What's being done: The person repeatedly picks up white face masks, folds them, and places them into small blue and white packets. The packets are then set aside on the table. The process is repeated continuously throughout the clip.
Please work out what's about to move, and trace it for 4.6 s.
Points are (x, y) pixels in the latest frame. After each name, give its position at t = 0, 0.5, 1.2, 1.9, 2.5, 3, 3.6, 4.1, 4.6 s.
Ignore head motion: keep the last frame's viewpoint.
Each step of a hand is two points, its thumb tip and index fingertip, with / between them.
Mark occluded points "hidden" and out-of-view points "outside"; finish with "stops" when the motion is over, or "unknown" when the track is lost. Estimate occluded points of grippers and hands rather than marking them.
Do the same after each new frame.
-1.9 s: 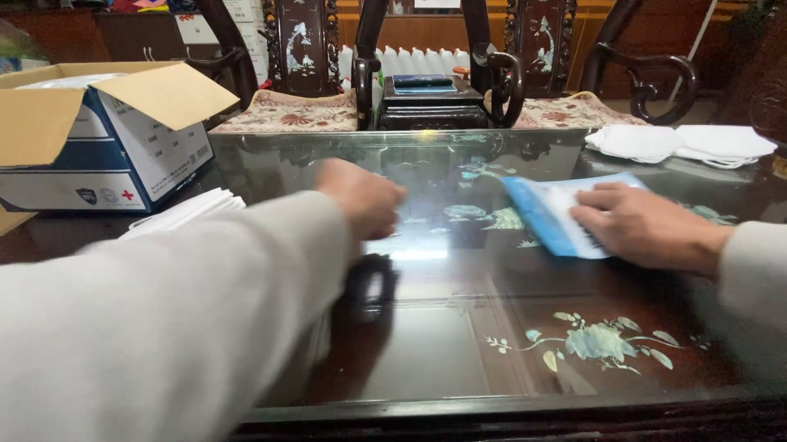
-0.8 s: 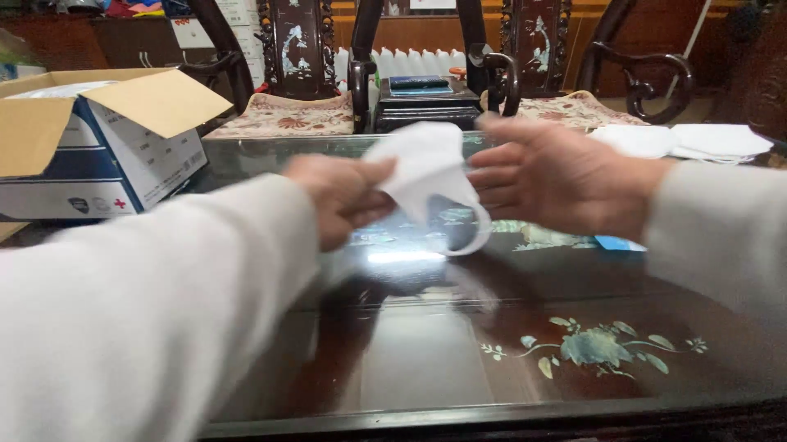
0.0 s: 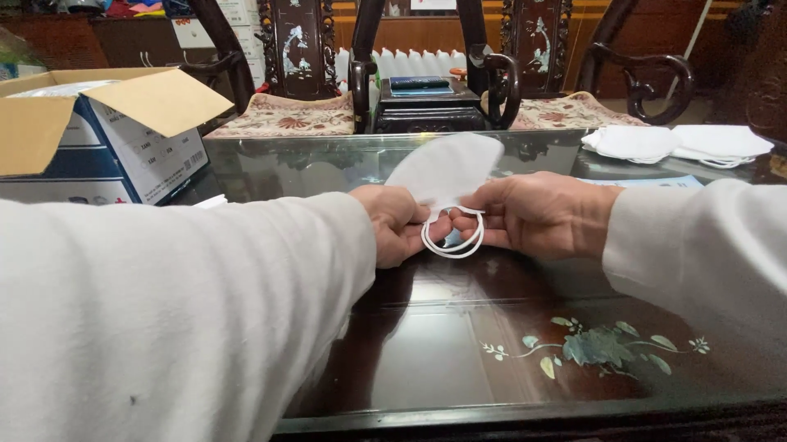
blue and white mask packet: (646, 184) (646, 184) (590, 202) (530, 221) (513, 237) (515, 237) (534, 227) (657, 218) (660, 218)
white face mask: (448, 174) (449, 212) (458, 201) (499, 217) (466, 234) hidden hidden hidden hidden
left hand: (425, 209)/(424, 215) (423, 174)/(426, 201) (447, 197)/(444, 195) (485, 219)/(488, 206) (486, 198)/(491, 206) (496, 243)/(487, 221) (413, 233)/(420, 252) (175, 228)/(116, 254) (175, 243)/(135, 237)
right hand: (459, 199)/(461, 205) (466, 196)/(471, 196) (589, 206)/(596, 224) (528, 204)/(526, 225) (507, 203)/(521, 243) (516, 205)/(496, 189) (543, 222)/(543, 216) (676, 214)/(671, 203) (676, 214)/(672, 204)

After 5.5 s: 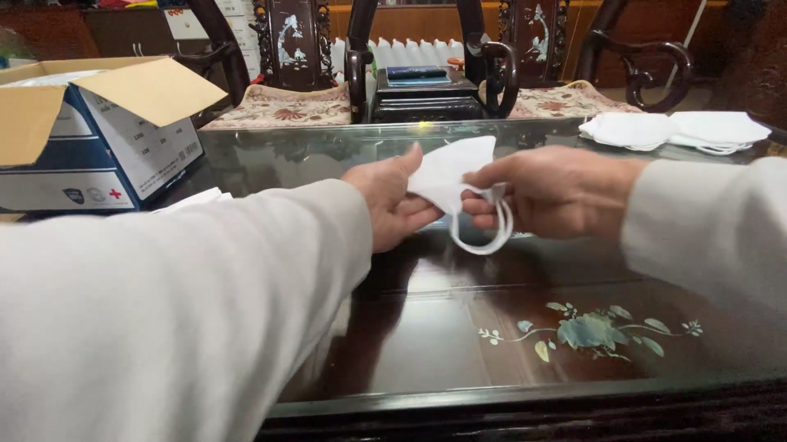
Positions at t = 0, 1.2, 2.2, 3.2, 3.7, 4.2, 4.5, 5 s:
blue and white mask packet: hidden (662, 176) (623, 193) (476, 221) (485, 220) (492, 218) (488, 226) (621, 201)
white face mask: (450, 174) (446, 193) (449, 201) (439, 212) hidden hidden hidden hidden
left hand: (427, 153)/(423, 173) (406, 164)/(421, 192) (435, 197)/(434, 199) (436, 180)/(438, 187) (449, 233)/(465, 202) (455, 232)/(455, 222) (458, 217)/(427, 212) (201, 185)/(162, 187)
right hand: (470, 184)/(465, 194) (468, 191)/(466, 195) (629, 193)/(632, 212) (455, 170)/(466, 185) (479, 184)/(483, 193) (476, 186)/(481, 166) (470, 212)/(494, 232) (625, 202)/(639, 224)

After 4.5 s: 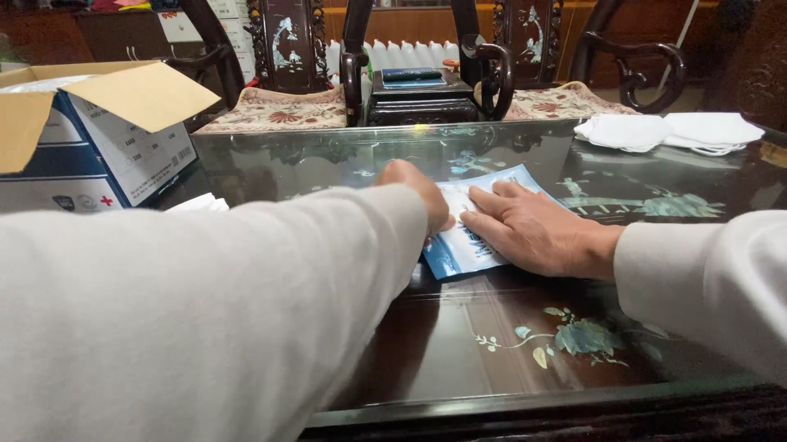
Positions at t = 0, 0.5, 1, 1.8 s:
blue and white mask packet: (482, 226) (614, 200) (631, 200) hidden
white face mask: (194, 203) (194, 203) (157, 213) (443, 196)
left hand: (453, 217)/(422, 213) (195, 187)/(157, 190) (154, 224)/(122, 216) (423, 200)/(429, 201)
right hand: (464, 212)/(489, 231) (618, 201)/(632, 222) (636, 198)/(647, 181) (454, 188)/(455, 192)

